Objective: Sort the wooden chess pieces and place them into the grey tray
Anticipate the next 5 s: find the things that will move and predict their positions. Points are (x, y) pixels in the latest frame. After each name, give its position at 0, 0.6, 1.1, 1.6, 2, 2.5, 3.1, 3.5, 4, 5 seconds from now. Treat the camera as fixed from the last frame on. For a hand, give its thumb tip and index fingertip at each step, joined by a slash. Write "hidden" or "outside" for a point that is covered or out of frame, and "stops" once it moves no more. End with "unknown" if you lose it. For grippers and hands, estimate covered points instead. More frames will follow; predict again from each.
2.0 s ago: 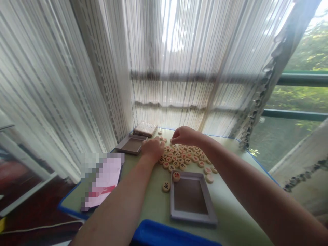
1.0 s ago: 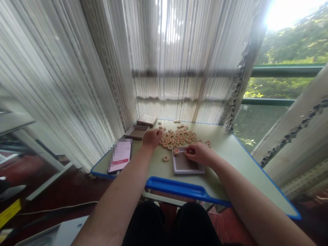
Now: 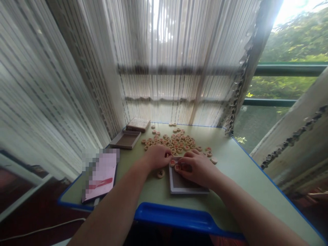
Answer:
round wooden chess piece with red character: (177, 167) hidden hidden (179, 174) (175, 173) stops
left hand: (172, 157)/(171, 159) (170, 159)/(172, 163) (173, 161)/(172, 164) (173, 159)/(172, 161) (170, 160)/(175, 160) (169, 159)/(174, 159) (171, 158)/(174, 159) (172, 160)/(174, 161) (170, 158)/(174, 160) (166, 146)/(167, 144)
right hand: (179, 171)/(177, 165) (176, 166)/(176, 164) (186, 173)/(181, 171) (183, 176)/(180, 178) (180, 176)/(174, 175) (178, 174)/(177, 174) (178, 174)/(177, 174) (176, 173)/(178, 173) (176, 173)/(180, 175) (187, 151)/(186, 147)

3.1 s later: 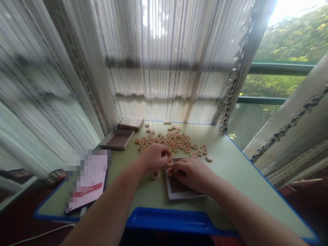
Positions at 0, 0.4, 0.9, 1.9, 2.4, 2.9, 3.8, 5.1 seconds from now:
left hand: (167, 158)/(170, 159) (167, 159)/(170, 160) (166, 158)/(170, 160) (161, 145)/(163, 143) (156, 145)/(153, 134) (150, 140)/(153, 134) (158, 144)/(160, 143) (158, 145)/(158, 137)
right hand: (174, 174)/(174, 174) (173, 173)/(174, 173) (172, 174)/(176, 175) (184, 150)/(182, 145) (184, 161)/(177, 152) (187, 149)/(182, 150) (188, 147)/(184, 149) (186, 150)/(186, 149)

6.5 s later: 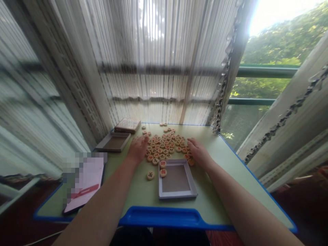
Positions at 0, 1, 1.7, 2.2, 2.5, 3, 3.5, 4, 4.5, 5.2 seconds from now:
round wooden chess piece with red character: hidden hidden hidden hidden hidden hidden (166, 142) (171, 149) (174, 150) (171, 170)
right hand: (188, 141)/(186, 139) (183, 146)/(181, 143) (182, 146)/(181, 147) (183, 147)/(183, 146) (183, 147)/(182, 147) (183, 147)/(183, 146) (174, 155)/(171, 145) (174, 154)/(171, 151) (174, 154)/(172, 149) (171, 171)/(172, 169)

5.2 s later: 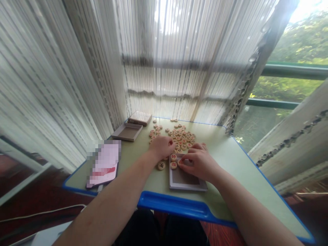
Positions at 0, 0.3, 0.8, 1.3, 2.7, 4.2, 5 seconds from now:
round wooden chess piece with red character: (181, 163) (181, 164) (174, 164) stops
left hand: (175, 143)/(171, 145) (174, 142)/(170, 145) (174, 142)/(170, 145) (175, 143)/(171, 146) (174, 142)/(170, 146) (154, 135)/(157, 130) (157, 133)/(159, 131)
right hand: (181, 164)/(182, 163) (182, 166)/(181, 164) (176, 167)/(175, 162) (175, 167)/(174, 162) (185, 168)/(179, 170) (198, 147)/(198, 141) (194, 145)/(195, 140)

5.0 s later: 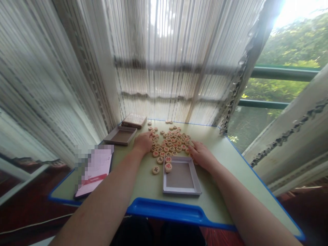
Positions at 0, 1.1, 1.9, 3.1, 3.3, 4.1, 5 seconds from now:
round wooden chess piece with red character: hidden hidden (175, 144) (177, 148) (178, 149) (175, 172) (174, 174)
left hand: (151, 136)/(154, 133) (161, 136)/(160, 138) (176, 148)/(176, 140) (178, 154)/(179, 147) (178, 155)/(179, 146) (161, 143)/(164, 144) (161, 145)/(164, 147)
right hand: (189, 146)/(191, 141) (191, 144)/(192, 141) (180, 154)/(178, 144) (180, 152)/(177, 147) (180, 151)/(178, 145) (179, 175)/(174, 169) (185, 155)/(183, 157)

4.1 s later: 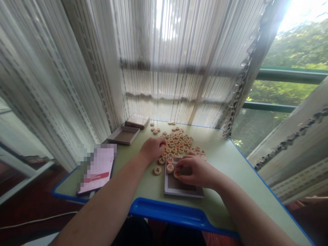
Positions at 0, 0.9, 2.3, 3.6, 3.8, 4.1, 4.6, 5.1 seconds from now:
round wooden chess piece with red character: (177, 174) (176, 176) (174, 169) (172, 168) (171, 171) stops
grey square tray: (183, 178) (183, 178) (183, 178) (183, 178) (183, 178) (183, 178) (183, 171) (182, 172)
left hand: (163, 144)/(167, 145) (163, 146)/(166, 148) (166, 150)/(170, 151) (166, 150)/(170, 152) (166, 150)/(169, 151) (162, 142)/(166, 140) (162, 147)/(167, 145) (158, 143)/(163, 143)
right hand: (181, 177)/(176, 170) (187, 157)/(186, 159) (178, 170)/(178, 171) (176, 169)/(174, 168) (177, 168)/(177, 168) (184, 153)/(184, 146) (184, 153)/(182, 150) (183, 154)/(182, 151)

